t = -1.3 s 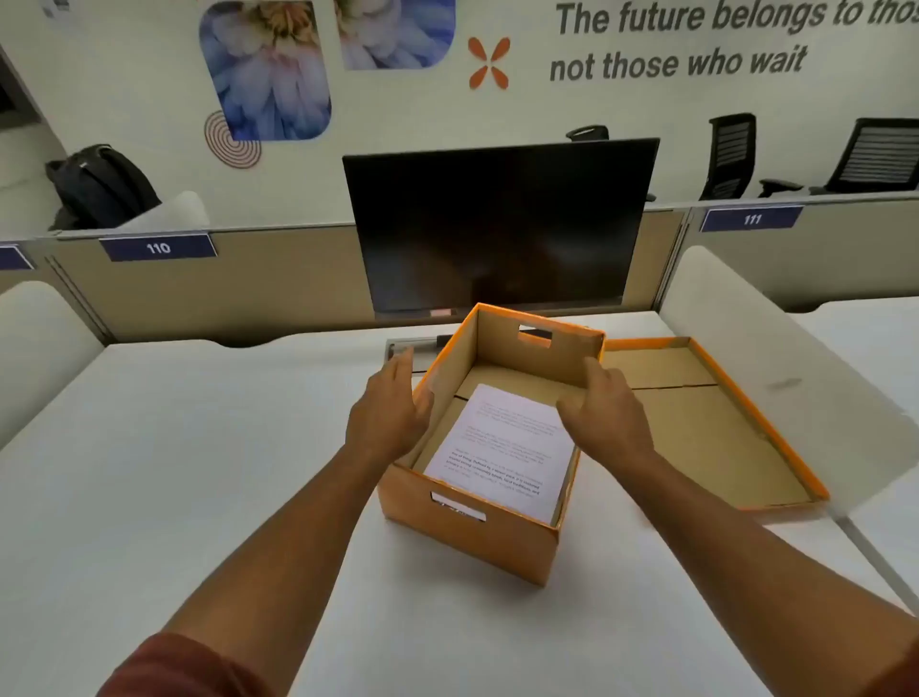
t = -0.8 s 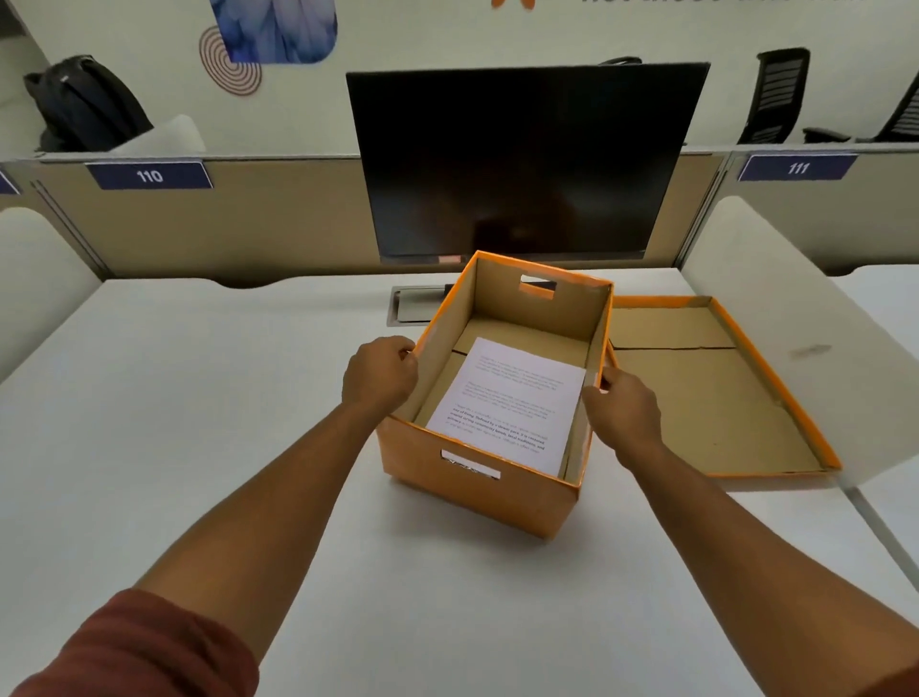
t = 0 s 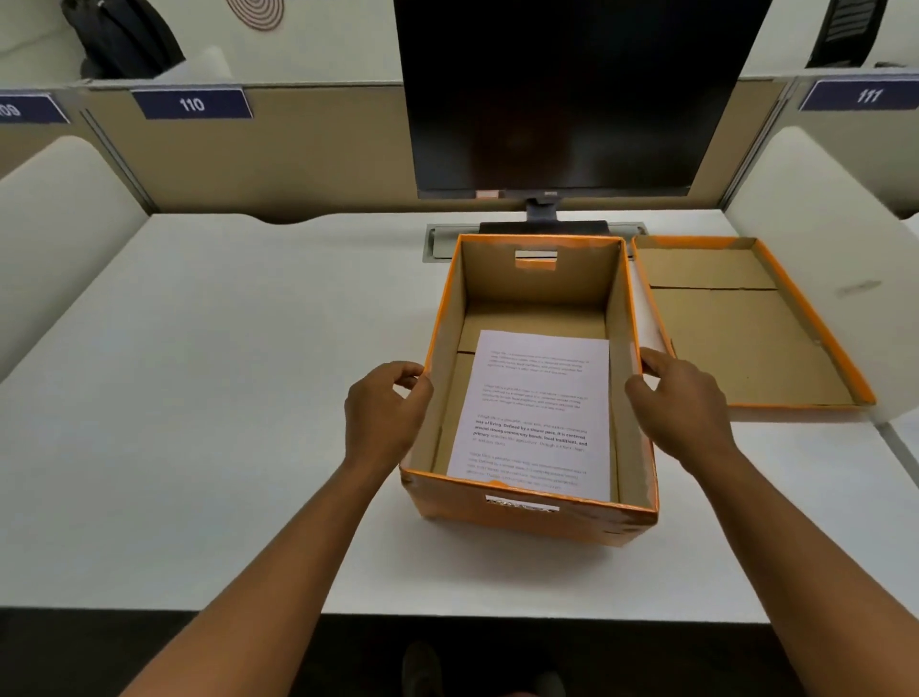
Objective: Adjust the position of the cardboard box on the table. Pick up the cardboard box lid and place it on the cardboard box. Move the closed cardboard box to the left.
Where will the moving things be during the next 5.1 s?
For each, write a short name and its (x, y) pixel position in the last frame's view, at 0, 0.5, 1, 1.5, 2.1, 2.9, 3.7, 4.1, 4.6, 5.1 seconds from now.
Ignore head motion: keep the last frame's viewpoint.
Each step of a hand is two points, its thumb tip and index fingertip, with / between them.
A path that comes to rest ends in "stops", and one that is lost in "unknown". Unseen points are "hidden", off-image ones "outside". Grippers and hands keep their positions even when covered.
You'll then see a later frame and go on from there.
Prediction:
orange cardboard box: (534, 388) (543, 397) (542, 526) stops
orange cardboard box lid: (740, 323) (740, 323) (750, 328) (736, 273) (720, 123) (594, 338) (559, 368) (549, 367) stops
left hand: (423, 373)/(425, 370) (437, 389)/(437, 387) (414, 354)/(425, 357) (495, 316)/(502, 324) (596, 301)/(611, 311) (450, 361)/(467, 400) (450, 387)/(455, 422) (450, 380)/(429, 374) (484, 336)/(459, 309) (481, 318)/(448, 297)
right hand: (631, 367)/(627, 349) (661, 363)/(644, 378) (696, 399)/(694, 393) (821, 316)/(811, 306) outside (745, 398)/(730, 394) (687, 438)/(678, 421) (649, 380)/(663, 355) (606, 323)/(617, 325) (624, 292)/(643, 286)

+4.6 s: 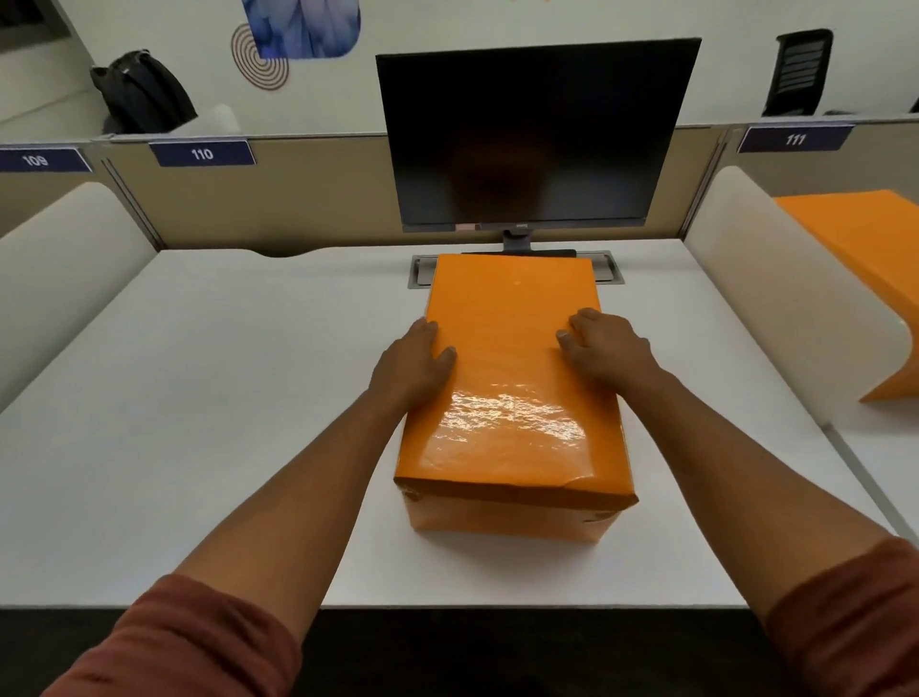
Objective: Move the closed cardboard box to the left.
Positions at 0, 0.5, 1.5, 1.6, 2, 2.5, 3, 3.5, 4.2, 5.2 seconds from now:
orange cardboard box: (510, 514) (513, 512) (509, 509) (511, 508) (513, 509) (508, 497) (384, 455) (209, 409) (91, 383) (63, 373)
orange cardboard box lid: (514, 371) (517, 372) (513, 371) (513, 370) (512, 369) (507, 357) (366, 322) (191, 294) (72, 282) (47, 277)
left hand: (453, 344)/(432, 323) (451, 329)/(424, 312) (438, 316)/(432, 309) (432, 317)/(426, 305) (431, 338)/(416, 345) (410, 378)/(418, 395) (269, 371)/(291, 379) (84, 343)/(116, 352) outside outside
right hand: (560, 331)/(573, 334) (577, 305)/(596, 300) (577, 328)/(583, 321) (575, 332)/(587, 315) (593, 364)/(590, 369) (601, 399)/(585, 394) (450, 348)/(453, 347) (260, 317)/(278, 320) (142, 301)/(154, 303) (109, 299)/(158, 303)

